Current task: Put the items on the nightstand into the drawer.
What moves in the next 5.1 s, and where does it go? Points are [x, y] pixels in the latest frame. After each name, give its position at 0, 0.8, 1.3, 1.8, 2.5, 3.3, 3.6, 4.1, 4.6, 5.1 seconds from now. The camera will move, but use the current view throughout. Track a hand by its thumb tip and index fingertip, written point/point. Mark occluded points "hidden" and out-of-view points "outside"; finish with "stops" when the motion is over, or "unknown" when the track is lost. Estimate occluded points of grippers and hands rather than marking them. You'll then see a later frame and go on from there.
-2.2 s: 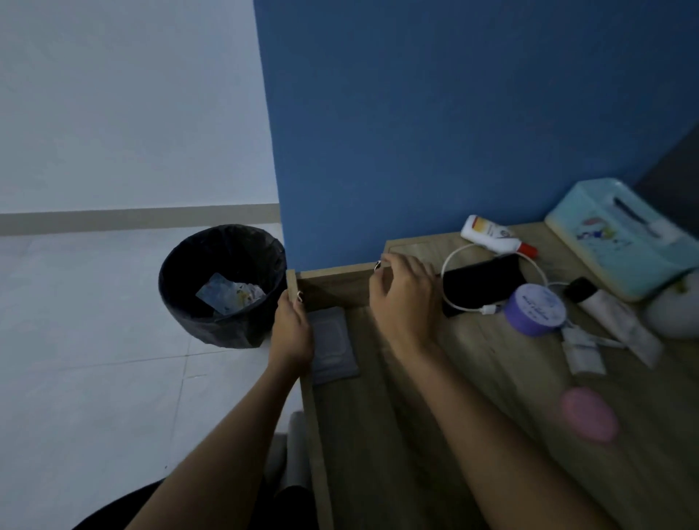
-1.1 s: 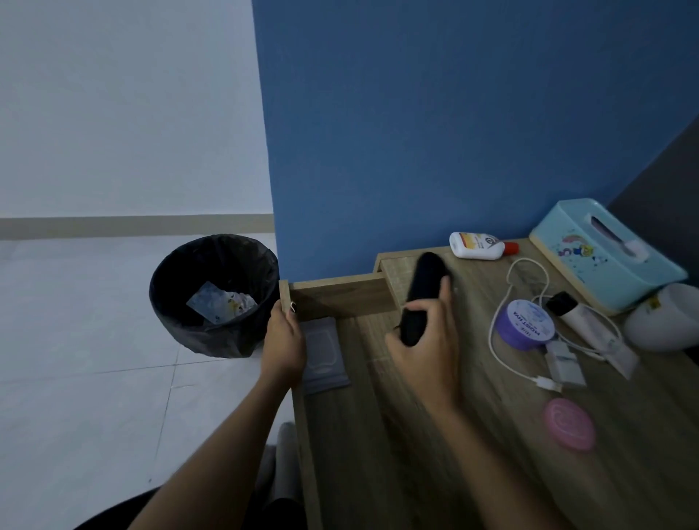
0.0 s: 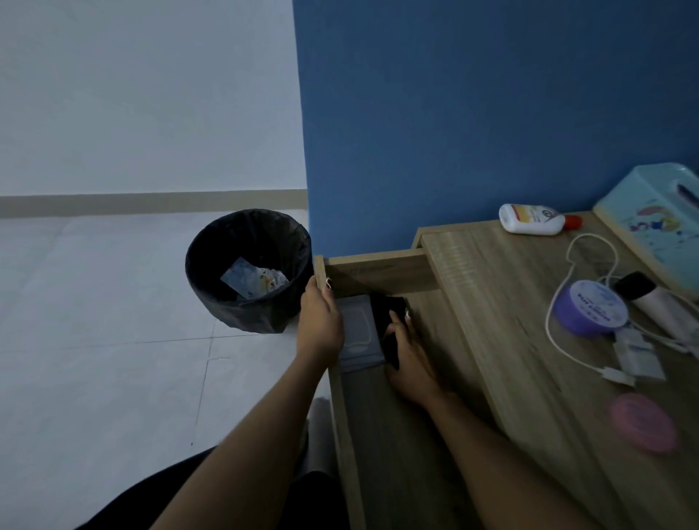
wooden drawer: [410, 421] [402, 411] [418, 413] [424, 408] [421, 414] [416, 415] [408, 415] [414, 422] [411, 425] [419, 417]
black pouch: [391, 326] [403, 336] stops
purple round jar: [591, 308] [591, 308] [595, 307] [622, 289] [367, 384] [354, 385] [369, 387] stops
pink round container: [643, 423] [643, 423] [643, 423] [643, 423] [643, 423] [643, 423] [643, 423] [646, 421] [531, 397] [413, 403]
left hand: [326, 284]/[325, 273] [320, 286]/[322, 280] [325, 285]/[322, 280] [329, 284]/[325, 279] [327, 282]/[324, 277] [323, 284]/[322, 282] stops
right hand: [386, 367]/[393, 311] [402, 289]/[400, 278] [569, 305]/[597, 282] [583, 298]/[650, 261] [354, 396]/[379, 350] [359, 391]/[368, 332] [434, 347]/[454, 304] [596, 394]/[631, 378] [488, 385]/[516, 355] [399, 413]/[413, 368]

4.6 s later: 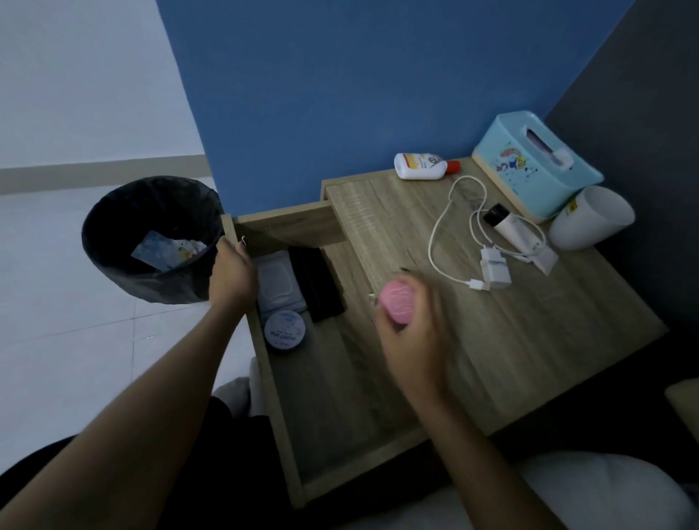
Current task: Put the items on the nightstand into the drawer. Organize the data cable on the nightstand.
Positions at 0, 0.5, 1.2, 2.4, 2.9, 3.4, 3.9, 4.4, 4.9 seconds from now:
wooden drawer: [324, 350] [330, 342] [327, 341] [326, 348] [339, 339] [366, 327] [375, 335] [370, 310] hidden
pink round container: [399, 301] [329, 334] [315, 337] [337, 329] [337, 329] hidden hidden hidden hidden
left hand: [239, 242]/[236, 248] [240, 238]/[235, 244] [240, 242]/[231, 240] [241, 241]/[235, 240] [270, 232]/[262, 230] [351, 206]/[333, 218] [382, 219]/[345, 215] [386, 226]/[344, 216] [380, 230]/[334, 221]
right hand: [377, 303]/[396, 275] [320, 347]/[330, 308] [309, 340]/[317, 316] [393, 268]/[403, 246] [395, 266]/[408, 246] [395, 264]/[408, 244] [397, 266]/[410, 244] [394, 276]/[405, 255] [430, 258]/[444, 253]

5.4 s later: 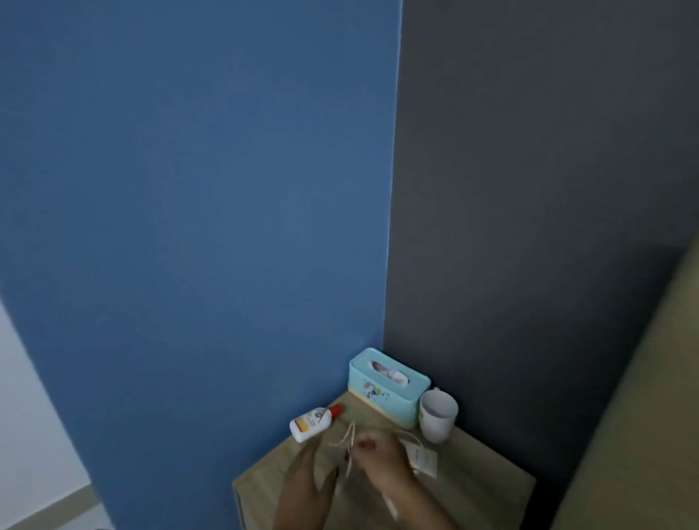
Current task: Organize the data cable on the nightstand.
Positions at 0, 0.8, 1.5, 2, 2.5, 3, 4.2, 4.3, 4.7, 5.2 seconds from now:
white USB cable: [348, 440] [375, 323] [324, 293] [339, 208] [231, 229] [289, 314] [296, 296] [291, 285] [293, 267] [276, 275]
left hand: [328, 461]/[318, 429] [367, 288]/[395, 318] [297, 277]/[331, 240] [296, 242]/[304, 286] [234, 218]/[264, 231] [272, 356]/[243, 400] [291, 300]/[244, 343] [276, 285]/[223, 324] [248, 221]/[235, 259] [253, 253]/[272, 280]
right hand: [349, 452]/[343, 459] [363, 341]/[350, 324] [339, 328]/[324, 335] [348, 206]/[349, 220] [268, 349]/[257, 369] [346, 263]/[328, 260] [311, 271]/[262, 278] [301, 281]/[290, 300] [311, 271]/[292, 293] [255, 354]/[258, 385]

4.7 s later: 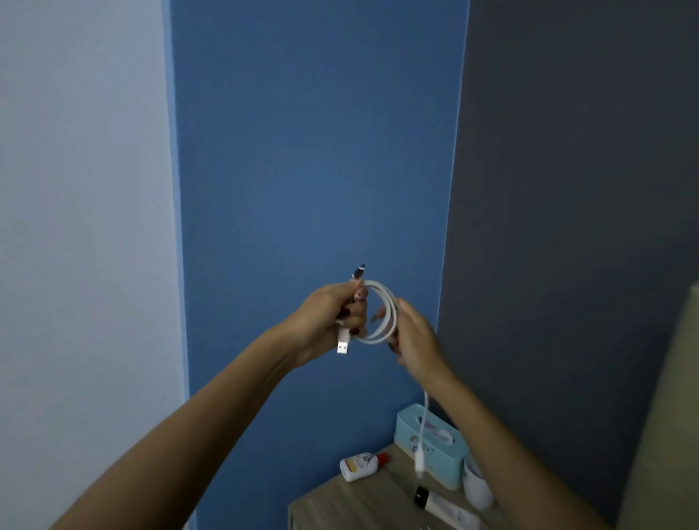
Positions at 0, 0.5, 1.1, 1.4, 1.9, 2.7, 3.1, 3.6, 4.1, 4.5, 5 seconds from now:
white USB cable: [371, 313] [358, 317] [375, 331] [348, 338] [355, 341] [369, 351] [325, 328] [308, 337] [325, 374] [362, 358] [400, 383]
left hand: [361, 280]/[357, 299] [359, 298]/[367, 316] [369, 301]/[366, 325] [347, 307]/[349, 333] [352, 310]/[350, 330] [364, 314]/[363, 335] [309, 294]/[316, 310] [300, 301]/[304, 319] [315, 339]/[318, 359] [343, 356]/[353, 350] [380, 375]/[388, 373]
right hand: [390, 313]/[379, 325] [355, 359]/[358, 376] [376, 321]/[366, 330] [369, 333]/[365, 332] [377, 342]/[374, 330] [370, 340]/[381, 337] [375, 344]/[365, 348] [354, 345]/[337, 349] [341, 372]/[339, 342] [378, 356]/[373, 337] [415, 383]/[410, 368]

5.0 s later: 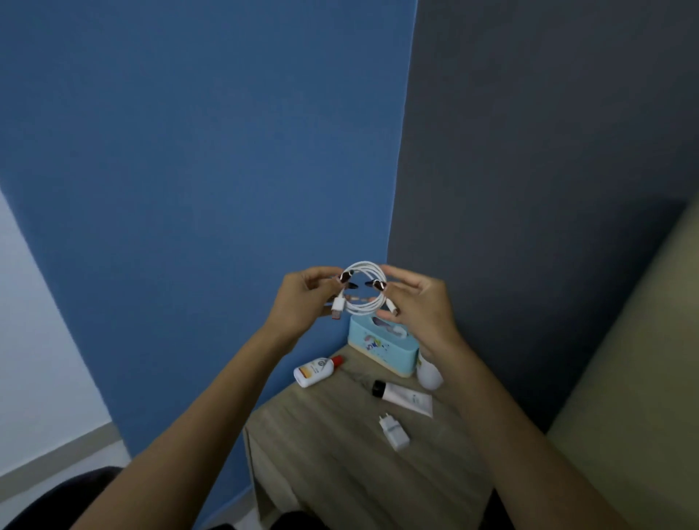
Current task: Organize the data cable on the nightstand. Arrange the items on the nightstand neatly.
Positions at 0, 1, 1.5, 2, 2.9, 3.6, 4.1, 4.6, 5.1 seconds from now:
white USB cable: [363, 287] [489, 352] [473, 396] [490, 432] [480, 426] [469, 415] [476, 417] [480, 424] [480, 424]
white charger plug: [394, 433] [398, 410] [423, 390] [459, 407] [446, 403] stops
left hand: [338, 280]/[348, 277] [400, 411]/[381, 393] [430, 392]/[418, 381] [464, 412]/[453, 397] [453, 414]/[437, 397] [452, 412]/[437, 397] [452, 413]/[433, 396] [344, 416]/[315, 398] [338, 434]/[313, 399]
right hand: [381, 285]/[375, 269] [507, 364]/[508, 344] [492, 407]/[491, 389] [509, 431]/[507, 422] [496, 430]/[500, 417] [468, 415]/[484, 406] [467, 419]/[486, 408] [389, 428]/[403, 403] [378, 433]/[395, 412]

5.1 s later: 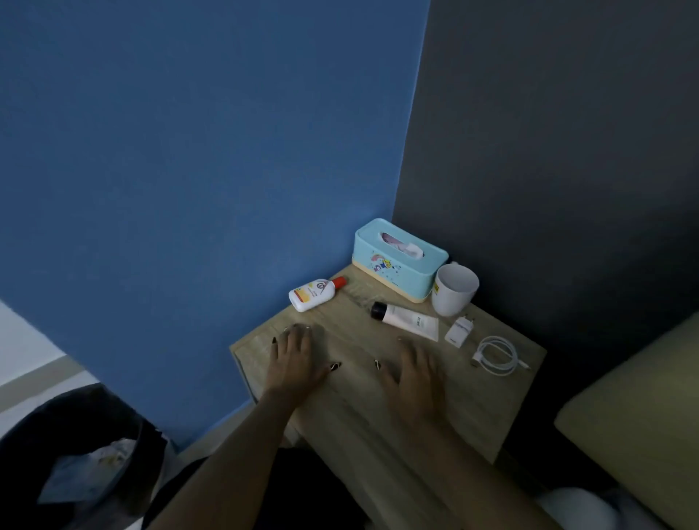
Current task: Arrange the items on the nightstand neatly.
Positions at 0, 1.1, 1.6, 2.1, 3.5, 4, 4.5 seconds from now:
white bottle with red cap: [315, 293] [334, 296] [325, 307] [326, 308] [350, 265] stops
pale pink tube with black cap: [406, 320] [386, 307] [378, 320] [375, 320] [379, 266] stops
left hand: [335, 362]/[307, 325] [350, 309]/[323, 284] [346, 325]/[310, 294] [351, 325]/[308, 298] [359, 285]/[342, 263] stops
right hand: [380, 362]/[400, 340] [360, 334]/[372, 302] [355, 363]/[362, 321] [362, 359]/[388, 340] [366, 284]/[378, 277] stops

